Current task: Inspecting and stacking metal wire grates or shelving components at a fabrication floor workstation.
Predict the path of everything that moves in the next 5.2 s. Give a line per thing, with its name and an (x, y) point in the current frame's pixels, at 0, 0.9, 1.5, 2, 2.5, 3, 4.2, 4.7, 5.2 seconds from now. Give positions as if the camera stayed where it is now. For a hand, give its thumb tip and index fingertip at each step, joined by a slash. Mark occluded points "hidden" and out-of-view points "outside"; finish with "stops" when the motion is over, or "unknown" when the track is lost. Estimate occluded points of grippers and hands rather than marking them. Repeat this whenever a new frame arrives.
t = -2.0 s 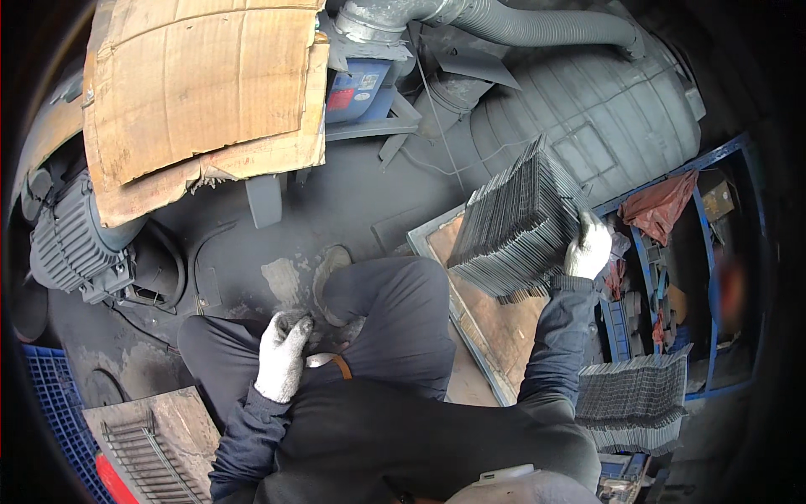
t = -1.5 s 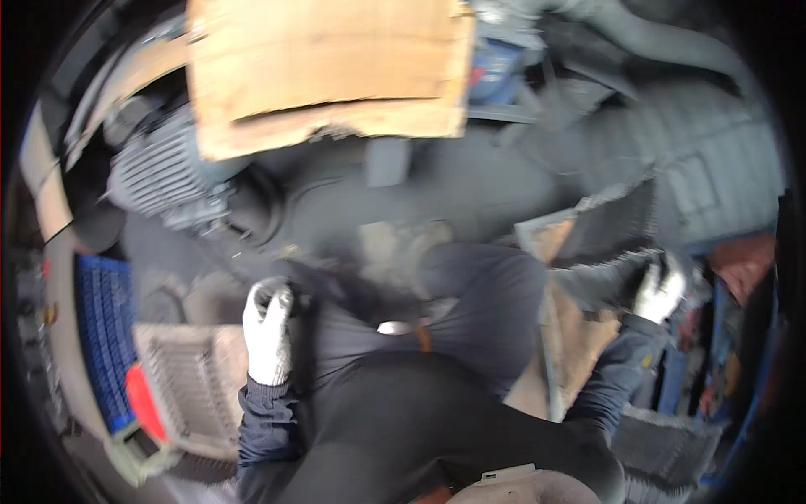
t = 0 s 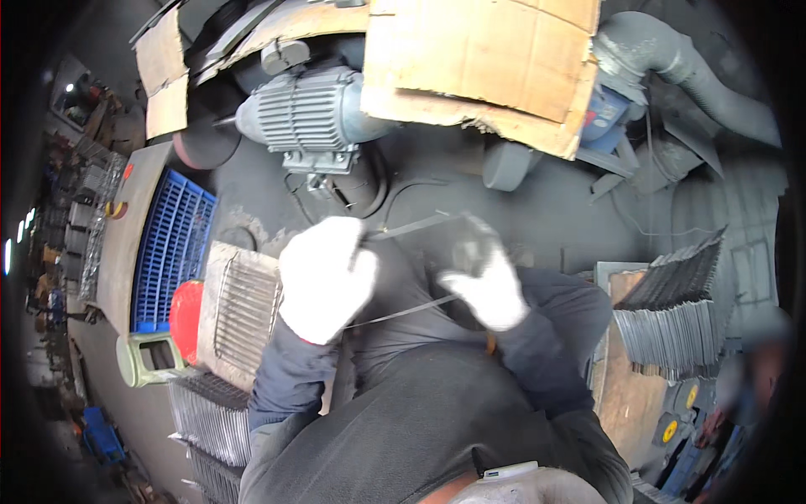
metal wire grate: (401, 271) (510, 229) (507, 227) (523, 228) (519, 230) (502, 229) (493, 235) (459, 237) (537, 230)
left hand: (359, 255)/(361, 231) (475, 216)/(471, 221) (477, 217)/(472, 223) (492, 220)/(488, 221) (493, 219)/(488, 220) (470, 214)/(469, 218) (455, 231)/(452, 229) (414, 222)/(411, 222) (487, 209)/(494, 217)
right hand: (446, 267)/(460, 232) (547, 223)/(548, 217) (547, 225)/(546, 223) (567, 234)/(565, 230) (563, 245)/(563, 233) (547, 249)/(546, 238) (523, 235)/(525, 226) (491, 236)/(492, 224) (587, 232)/(565, 219)

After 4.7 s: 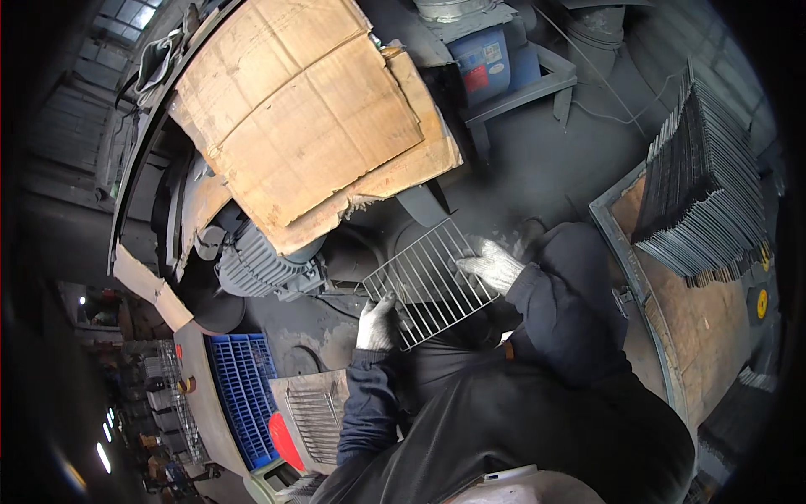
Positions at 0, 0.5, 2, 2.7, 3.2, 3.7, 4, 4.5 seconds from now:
metal wire grate: (431, 283) (485, 240) (449, 279) (453, 266) (474, 259) (506, 246) (436, 268) (433, 277)
left hand: (390, 293)/(390, 292) (440, 243)/(451, 244) (402, 306)/(404, 304) (413, 270)/(414, 268) (434, 256)/(436, 255) (458, 240)/(463, 237) (390, 271)/(399, 269) (387, 285)/(397, 284)
right hand: (463, 260)/(459, 247) (547, 195)/(517, 198) (535, 253)/(547, 229) (479, 233)/(478, 225) (508, 221)/(505, 215) (554, 216)/(544, 206) (470, 232)/(467, 230) (468, 242)/(461, 237)

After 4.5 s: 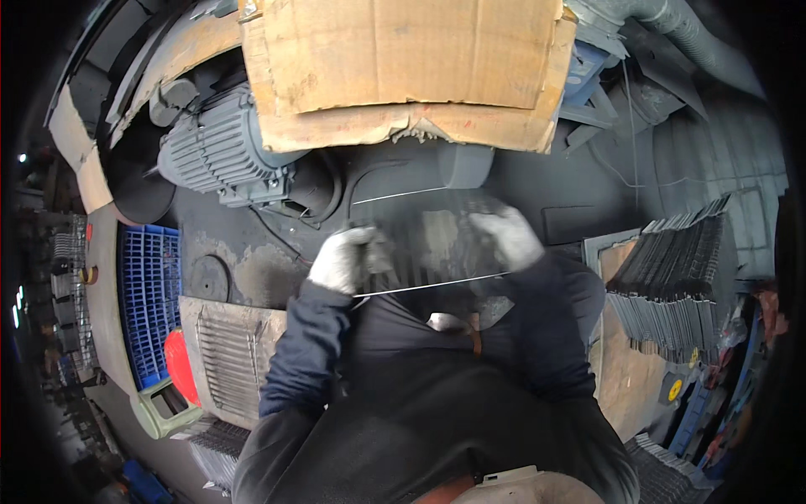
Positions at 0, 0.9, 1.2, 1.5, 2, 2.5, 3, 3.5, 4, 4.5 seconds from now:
metal wire grate: (426, 242) (440, 266) (450, 246) (460, 239) (465, 247) (468, 241) (415, 259) (777, 308) (726, 280) hidden
metal wire grate: hidden hidden hidden hidden hidden hidden hidden (234, 380) (234, 380) (222, 353)
left hand: (371, 231)/(381, 233) (386, 272)/(381, 266) (406, 233)/(403, 229) (398, 218)/(406, 217) (390, 247)/(392, 229) (421, 221)/(430, 220) (346, 256)/(355, 253) (420, 274)/(433, 265) (236, 326)/(235, 309) (196, 347)/(181, 350)
right hand: (477, 222)/(468, 213) (496, 259)/(492, 244) (500, 232)/(493, 219) (522, 218)/(501, 207) (539, 248)/(512, 223) (525, 221)/(507, 210) (458, 250)/(448, 227) unknown

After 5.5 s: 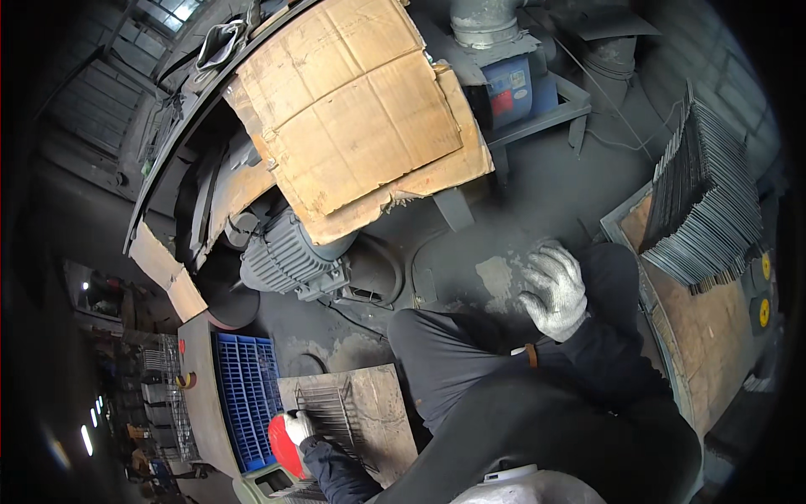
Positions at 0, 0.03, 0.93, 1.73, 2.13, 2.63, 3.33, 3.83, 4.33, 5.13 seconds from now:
metal wire grate: (327, 416) (326, 416) (331, 426) (430, 324) (500, 262) (456, 270) (486, 262) (455, 272) (442, 270) (385, 314)
left hand: (295, 412)/(294, 412) (295, 413)/(293, 412) (287, 416)/(287, 415) (392, 325)/(378, 287) (467, 264)/(463, 259) (429, 275)/(427, 278) (459, 264)/(458, 262) (424, 274)/(426, 270) (412, 281)/(420, 280) (358, 329)/(358, 319)
right hand: (521, 297)/(528, 274) (522, 297)/(530, 274) (514, 311)/(513, 292) (440, 298)/(443, 283) (536, 231)/(535, 222) (492, 242)/(492, 233) (523, 230)/(522, 227) (521, 247)/(500, 236) (504, 264)/(488, 248) (439, 297)/(428, 280)

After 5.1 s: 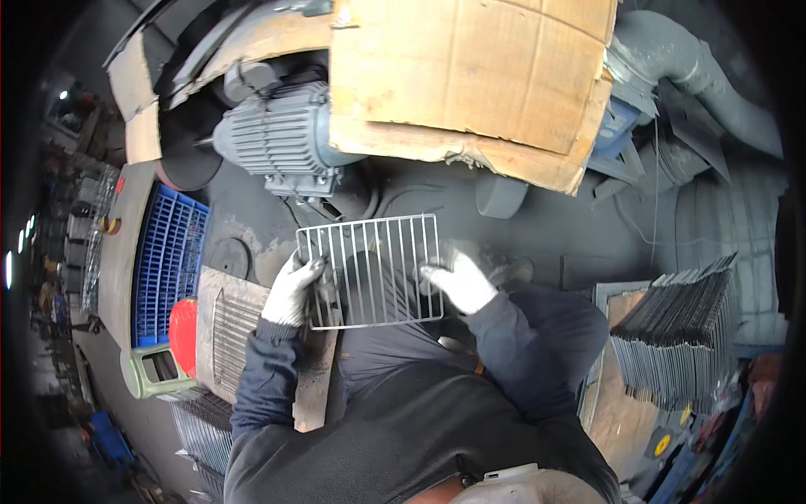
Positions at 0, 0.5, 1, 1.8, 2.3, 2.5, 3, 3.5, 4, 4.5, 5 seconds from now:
metal wire grate: (371, 271) (455, 305) (462, 275) (472, 265) (492, 270) (452, 262) (454, 258) (567, 308) (497, 311) (481, 275) (506, 255)
left hand: (320, 262)/(324, 249) (414, 293)/(390, 257) (414, 274)/(411, 273) (437, 248)/(436, 245) (456, 251)/(454, 250) (416, 243)/(421, 242) (409, 239)/(418, 241) (533, 282)/(544, 277) (457, 290)/(460, 286) (439, 258)/(440, 256) (442, 241)/(454, 246)
right hand: (424, 270)/(421, 245) (485, 300)/(495, 285) (552, 306)/(548, 281) (515, 251)/(515, 242) (540, 257)/(533, 252) (500, 255)/(497, 249) (499, 248)/(495, 250) (620, 317)/(621, 297) (550, 318)/(551, 296) (532, 281)/(532, 262) (553, 243)/(547, 235)

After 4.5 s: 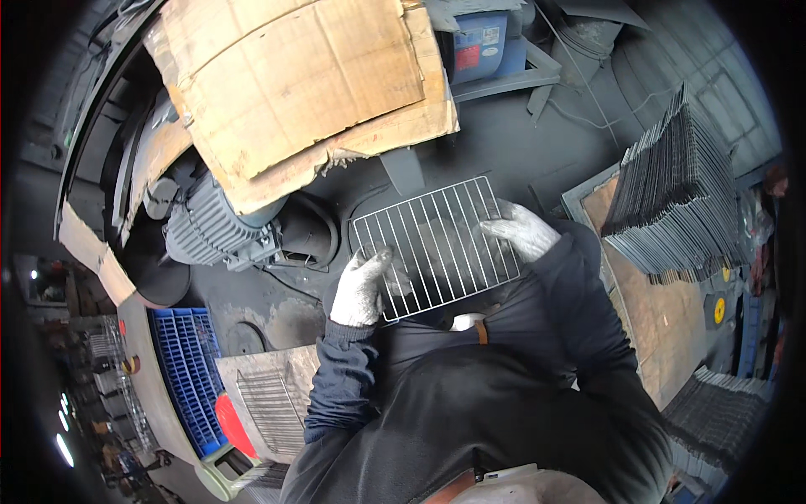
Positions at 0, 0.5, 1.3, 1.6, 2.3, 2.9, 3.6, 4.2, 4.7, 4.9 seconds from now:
metal wire grate: (436, 248) (452, 217) (438, 275) (443, 295) (429, 299) (434, 295) (422, 285) (402, 274) (437, 291) (435, 290)
left hand: (386, 252)/(389, 250) (390, 234)/(404, 233) (384, 285)/(395, 278) (391, 298)/(406, 297) (372, 297)/(387, 297) (377, 296)/(389, 295) (370, 291)/(377, 284) (347, 281)/(351, 280) (403, 300)/(402, 290) (405, 300)/(403, 292)
right hand: (489, 228)/(482, 211) (488, 182)/(480, 178) (492, 242)/(477, 242) (502, 274)/(493, 262) (482, 262)/(463, 263) (486, 255)/(467, 256) (476, 259)/(487, 211) (510, 253)/(512, 204) (422, 283)/(423, 240) (422, 285)/(426, 241)

